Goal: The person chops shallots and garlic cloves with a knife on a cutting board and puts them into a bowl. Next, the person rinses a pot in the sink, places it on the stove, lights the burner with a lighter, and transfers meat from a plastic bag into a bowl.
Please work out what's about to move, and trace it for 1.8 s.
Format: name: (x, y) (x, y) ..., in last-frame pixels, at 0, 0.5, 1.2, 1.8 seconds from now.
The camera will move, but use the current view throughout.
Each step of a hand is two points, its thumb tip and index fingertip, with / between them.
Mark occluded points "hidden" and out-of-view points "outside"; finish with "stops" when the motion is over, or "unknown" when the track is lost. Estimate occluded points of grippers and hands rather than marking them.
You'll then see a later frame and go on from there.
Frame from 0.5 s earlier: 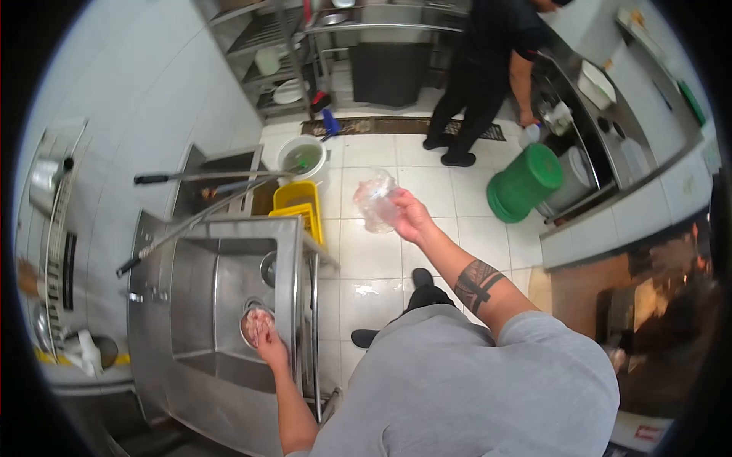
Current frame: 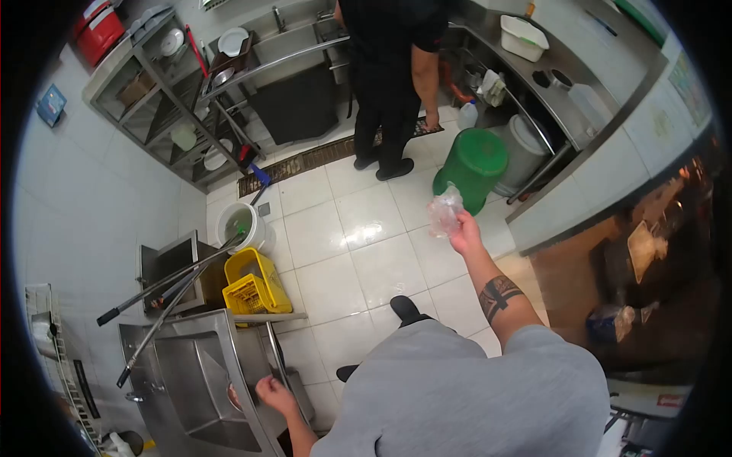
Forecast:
clear plastic bag: (446, 211) (454, 183) (375, 202) (332, 436)
left hand: (273, 383)/(270, 379) (321, 394)/(325, 397) (329, 388)/(330, 387) (450, 455)/(449, 452)
right hand: (454, 214)/(454, 203) (467, 186)/(463, 176) (381, 204)/(371, 200) (327, 434)/(324, 438)

